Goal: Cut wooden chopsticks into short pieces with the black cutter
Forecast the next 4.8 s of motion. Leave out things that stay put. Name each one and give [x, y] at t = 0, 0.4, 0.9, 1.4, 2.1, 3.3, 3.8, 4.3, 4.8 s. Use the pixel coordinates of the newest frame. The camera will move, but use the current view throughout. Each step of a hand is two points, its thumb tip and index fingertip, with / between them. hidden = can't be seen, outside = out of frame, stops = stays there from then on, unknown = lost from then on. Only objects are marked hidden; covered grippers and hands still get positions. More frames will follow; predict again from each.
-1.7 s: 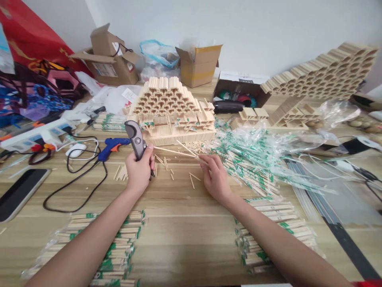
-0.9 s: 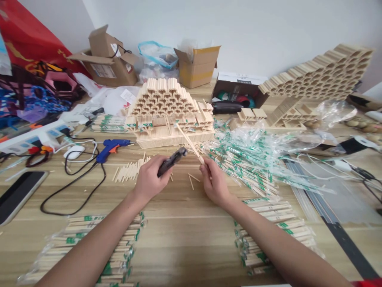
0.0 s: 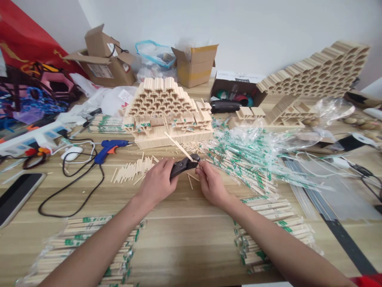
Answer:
black cutter: [184, 165] [184, 165] [183, 164] [167, 153] [186, 168] [185, 172] [185, 173] [181, 165] [182, 165]
bare wooden chopsticks: [180, 147] [180, 147] [180, 147] [179, 148] [189, 148] [195, 151] [196, 151] [187, 145] [187, 144]
left hand: [174, 172]/[175, 168] [171, 173]/[174, 167] [169, 172]/[173, 166] [169, 158]/[163, 158] [185, 175]/[178, 168] [186, 178]/[175, 176] [187, 178]/[174, 177] [181, 169]/[167, 172] [181, 170]/[170, 169]
right hand: [198, 170]/[194, 170] [198, 170]/[194, 169] [197, 169]/[193, 169] [200, 166]/[196, 156] [199, 167]/[195, 160] [199, 163]/[197, 165] [199, 161]/[197, 166] [195, 165]/[195, 165] [197, 163]/[199, 174]

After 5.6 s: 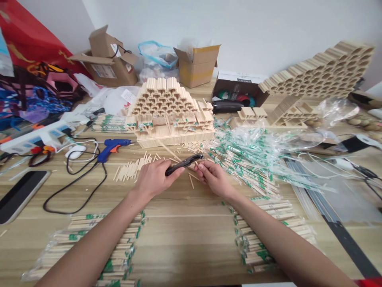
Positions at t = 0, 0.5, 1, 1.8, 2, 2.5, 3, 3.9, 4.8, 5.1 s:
black cutter: [183, 163] [177, 154] [186, 165] [167, 150] [166, 149] [167, 152] [161, 148] [157, 145] [146, 139] [145, 138]
thin wooden chopstick piece: hidden [144, 206] [144, 206] [144, 206] [144, 206] [144, 206] [160, 201] [175, 167] [173, 157] [173, 157]
left hand: [182, 168]/[169, 173] [178, 161]/[170, 168] [185, 173]/[183, 178] [171, 158]/[162, 169] [172, 158]/[163, 170] [170, 160]/[163, 169] [166, 157]/[158, 166] [164, 155]/[159, 165] [158, 150]/[157, 156] [157, 150]/[154, 155]
right hand: [198, 164]/[196, 172] [192, 172]/[191, 160] [185, 184]/[189, 182] [184, 191]/[180, 189] [173, 215]/[165, 201] [165, 215]/[156, 204] [174, 191]/[176, 192] [189, 172]/[190, 176] [207, 145]/[204, 151] [209, 145]/[208, 150]

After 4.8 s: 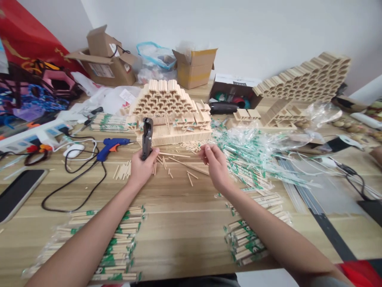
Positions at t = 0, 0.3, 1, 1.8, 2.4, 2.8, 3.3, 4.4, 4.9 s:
black cutter: [147, 138] [145, 137] [144, 139] [148, 141] [158, 146] [160, 147] [175, 157] [183, 162] [176, 155]
bare wooden chopsticks: [191, 167] [191, 167] [191, 167] [179, 157] [182, 159] [183, 158] [195, 149] [190, 148] [188, 148]
left hand: [159, 149]/[156, 155] [157, 148]/[154, 154] [156, 150]/[153, 156] [159, 151]/[156, 158] [169, 156]/[165, 161] [169, 156]/[167, 161] [165, 164]/[168, 152] [166, 171]/[172, 164] [165, 163]/[166, 155]
right hand: [206, 144]/[202, 149] [207, 144]/[206, 149] [202, 161]/[200, 162] [197, 166]/[195, 163] [193, 168]/[190, 163] [195, 167]/[190, 164] [199, 163]/[198, 158] stops

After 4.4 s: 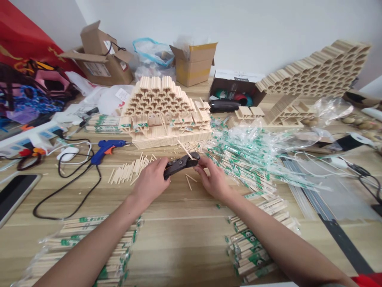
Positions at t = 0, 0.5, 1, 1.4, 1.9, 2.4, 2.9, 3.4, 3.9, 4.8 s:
black cutter: [181, 164] [174, 157] [173, 160] [180, 166] [181, 165] [180, 165] [180, 166] [179, 163] [179, 163] [184, 176]
bare wooden chopsticks: [187, 151] [184, 151] [183, 151] [188, 154] [189, 154] [188, 154] [189, 155] [187, 170] [186, 173] [185, 158]
left hand: [164, 174]/[169, 167] [162, 166]/[163, 157] [173, 165]/[161, 169] [181, 170]/[167, 175] [181, 170]/[167, 172] [180, 170]/[167, 172] [180, 170]/[168, 175] [179, 167]/[166, 176] [180, 170]/[177, 171] [169, 179]/[172, 174]
right hand: [197, 167]/[195, 163] [198, 165]/[196, 162] [197, 164]/[194, 159] [194, 166]/[193, 170] [194, 165]/[194, 172] [194, 164]/[198, 176] [194, 165]/[198, 176] [192, 166]/[193, 173] [187, 175]/[187, 170] [199, 163]/[196, 165]

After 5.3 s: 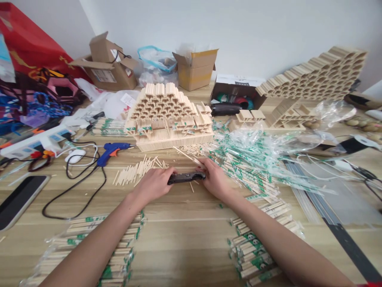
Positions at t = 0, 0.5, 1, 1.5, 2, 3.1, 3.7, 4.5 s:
black cutter: [186, 177] [187, 174] [181, 170] [172, 159] [171, 159] [171, 161] [161, 156] [172, 159]
bare wooden chopsticks: [189, 157] [185, 160] [200, 153] [199, 153] [199, 153] [194, 161] [181, 162] [194, 152]
left hand: [169, 180]/[176, 175] [171, 180]/[178, 177] [179, 176]/[179, 177] [177, 168]/[174, 171] [176, 166]/[173, 171] [175, 167]/[172, 172] [168, 163]/[166, 166] [167, 166]/[167, 158]
right hand: [201, 168]/[195, 162] [200, 172]/[194, 169] [195, 167]/[196, 170] [194, 170]/[194, 168] [194, 170]/[196, 166] [193, 170]/[193, 176] [193, 171]/[190, 169] [200, 164]/[197, 163]

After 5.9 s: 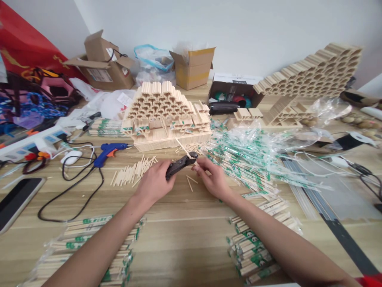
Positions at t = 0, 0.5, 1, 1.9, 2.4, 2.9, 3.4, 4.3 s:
black cutter: [181, 164] [181, 164] [170, 157] [182, 166] [182, 166] [178, 162] [183, 165] [184, 165]
bare wooden chopsticks: [186, 151] [186, 150] [185, 153] [192, 161] [193, 163] [190, 162] [195, 164] [196, 164]
left hand: [172, 173]/[173, 167] [166, 173]/[170, 168] [165, 164]/[164, 158] [181, 170]/[169, 175] [181, 170]/[168, 178] [177, 166]/[166, 175] [181, 170]/[169, 171] [182, 171]/[170, 173]

